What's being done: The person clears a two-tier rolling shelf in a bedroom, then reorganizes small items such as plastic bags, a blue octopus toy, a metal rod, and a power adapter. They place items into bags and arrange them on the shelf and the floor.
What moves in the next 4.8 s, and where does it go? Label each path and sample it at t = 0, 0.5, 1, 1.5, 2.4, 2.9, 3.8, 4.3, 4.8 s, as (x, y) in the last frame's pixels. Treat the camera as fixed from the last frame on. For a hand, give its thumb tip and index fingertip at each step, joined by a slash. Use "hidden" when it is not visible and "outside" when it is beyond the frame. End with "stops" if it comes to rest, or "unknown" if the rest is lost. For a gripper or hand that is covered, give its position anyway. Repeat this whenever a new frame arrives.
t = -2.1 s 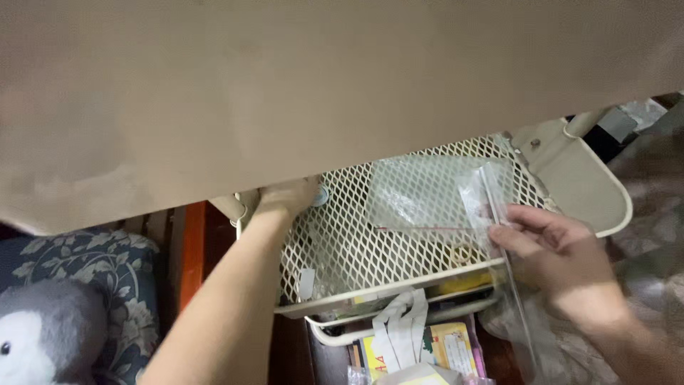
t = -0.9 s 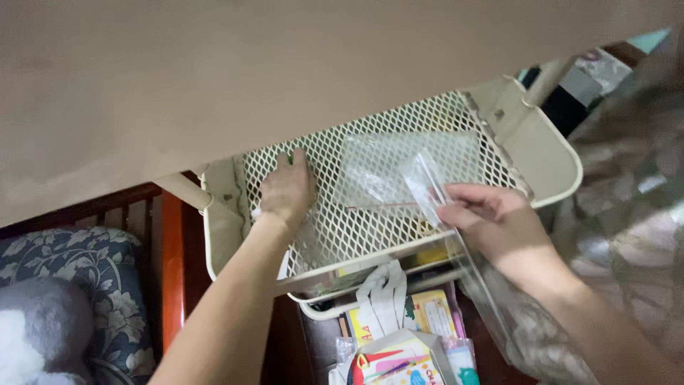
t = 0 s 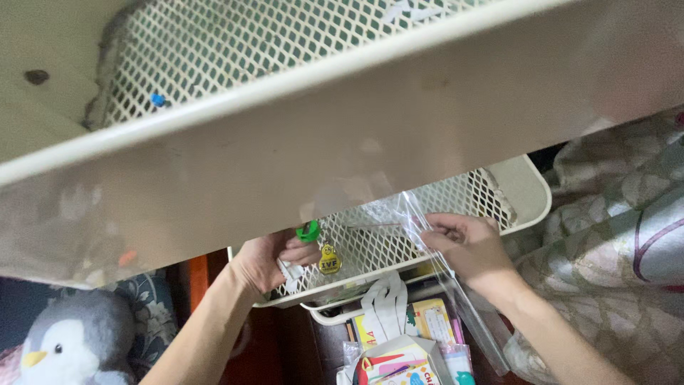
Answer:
long clear zip bag: (453, 278) (448, 279) (454, 267) (371, 314) (502, 288) (505, 291) stops
small green plastic toy: (308, 231) (334, 290) (330, 299) (318, 308) hidden hidden hidden hidden hidden
small white ridged plastic piece: (290, 272) (300, 333) (331, 363) (356, 340) hidden hidden hidden hidden hidden
left hand: (299, 212)/(291, 232) (323, 286)/(342, 283) (320, 294)/(337, 287) (306, 298)/(319, 288) (289, 242)/(281, 233) (303, 236)/(291, 210) (298, 237)/(292, 202) (270, 202)/(270, 184) (270, 209)/(252, 183)
right hand: (425, 237)/(430, 220) (418, 239)/(420, 223) (430, 235)/(422, 224) (342, 358)/(349, 314) (421, 257)/(437, 252) (422, 250)/(436, 242) (421, 254)/(436, 253) (425, 255)/(442, 255) (426, 253)/(439, 250)

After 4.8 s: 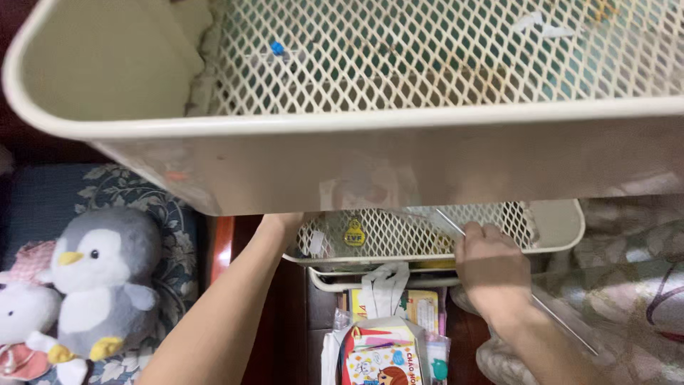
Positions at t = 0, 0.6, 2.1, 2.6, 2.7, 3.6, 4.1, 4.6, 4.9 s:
long clear zip bag: (529, 289) (532, 299) (532, 302) (528, 300) (528, 301) (516, 309) (508, 314) stops
small green plastic toy: hidden hidden hidden hidden hidden (332, 250) (355, 252) (374, 254) (374, 254)
small white ridged plastic piece: hidden hidden hidden hidden hidden (316, 266) (332, 271) (347, 276) (347, 276)
round pale blue badge: hidden hidden (354, 245) (338, 245) (332, 250) stops
left hand: (325, 161)/(312, 132) (339, 193)/(341, 200) (343, 243)/(345, 246) (328, 233)/(320, 220) (320, 194)/(320, 189) (316, 199)/(349, 245) (338, 241)/(344, 236) (314, 189)/(318, 184) (307, 150)/(308, 137)
right hand: (462, 237)/(472, 237) (461, 245)/(472, 247) (460, 243)/(473, 248) (459, 245)/(470, 252) (459, 244)/(470, 250) (450, 251)/(461, 254) (442, 253)/(452, 254) (440, 255)/(450, 255) (445, 261)/(453, 257)

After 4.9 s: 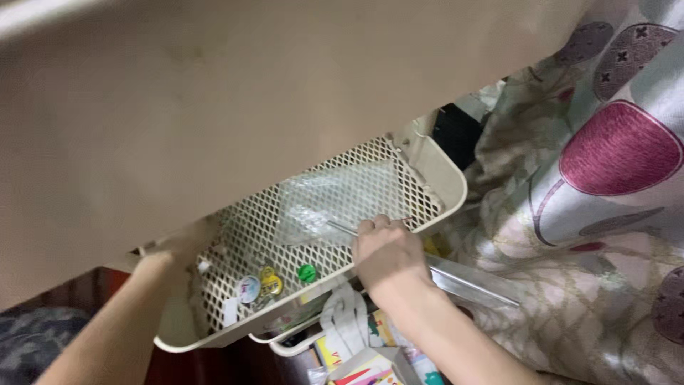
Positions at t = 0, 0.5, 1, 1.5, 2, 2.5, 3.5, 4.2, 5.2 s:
long clear zip bag: (433, 268) (441, 263) (307, 237) (300, 268) (287, 272) (302, 272) (281, 271) hidden hidden
left hand: (205, 199)/(203, 187) (242, 286)/(236, 272) (282, 250)/(289, 257) (251, 291)/(241, 249) (232, 270)/(230, 274) (252, 274)/(257, 277) (226, 271)/(210, 258) (219, 346)/(201, 341) (254, 288)/(190, 308)
right hand: (367, 244)/(374, 237) (365, 238)/(380, 234) (328, 261)/(337, 221) (348, 247)/(354, 240) (346, 227)/(348, 223) (357, 232)/(362, 241) (333, 214)/(329, 184) (342, 307)/(311, 298) (361, 343)/(338, 304)

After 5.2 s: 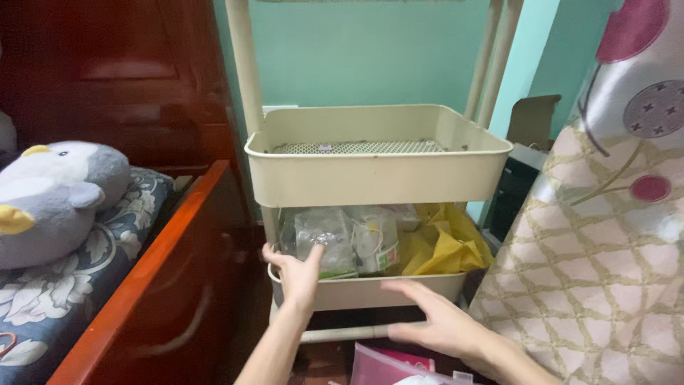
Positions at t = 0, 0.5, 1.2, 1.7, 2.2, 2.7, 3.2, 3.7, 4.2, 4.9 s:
clear plastic bag with white box and cables: (325, 241) (330, 240) (392, 332) (362, 290) (352, 336) (311, 210) (20, 138) hidden hidden hidden
left hand: (321, 242)/(264, 239) (338, 241)/(332, 235) (366, 261)/(352, 257) (364, 220)/(357, 225) (340, 253)/(341, 259) (285, 184)/(277, 180) outside unknown
right hand: (397, 337)/(386, 289) (410, 303)/(414, 269) (430, 284)/(392, 278) (401, 277)/(395, 203) (401, 286)/(400, 276) (367, 264)/(367, 250) outside outside unknown

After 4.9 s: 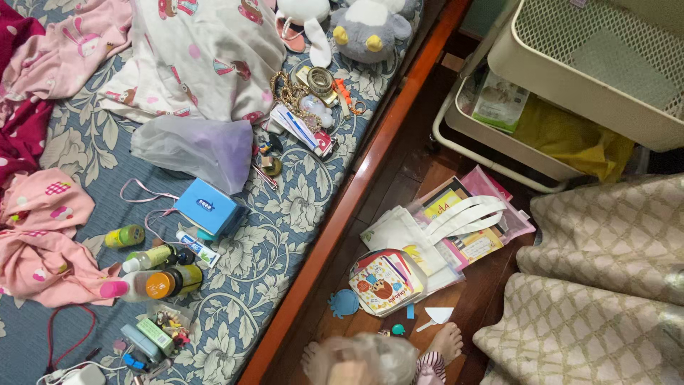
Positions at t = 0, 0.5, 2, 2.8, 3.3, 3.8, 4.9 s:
clear plastic bag with white box and cables: (361, 361) (383, 273) (463, 227) (433, 220) (429, 239) (419, 235) (401, 228)
left hand: (379, 364)/(365, 353) (382, 290)/(353, 255) (445, 184)/(446, 239) (411, 249)/(403, 237) (424, 275)/(456, 223) (390, 253)/(424, 200) (383, 231)/(360, 250)
right hand: (414, 364)/(405, 353) (409, 343)/(406, 329) (575, 239)/(491, 216) (512, 216)/(472, 206) (490, 221)/(457, 229) (500, 226)/(460, 223) (490, 226)/(452, 216)

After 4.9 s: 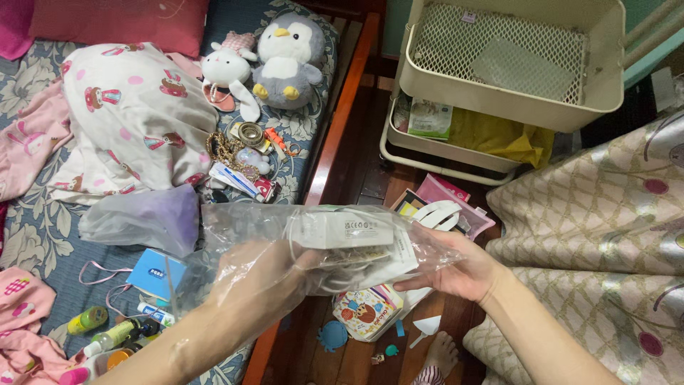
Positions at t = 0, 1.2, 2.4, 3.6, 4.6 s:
clear plastic bag with white box and cables: (340, 248) (333, 260) outside (142, 374) (129, 384)
left hand: (314, 255)/(300, 278) (323, 281)/(312, 282) outside/(204, 369) outside outside
right hand: (425, 228)/(392, 225) (414, 250)/(377, 255) outside/(154, 358) (173, 335)/(172, 296) (158, 349)/(146, 328)

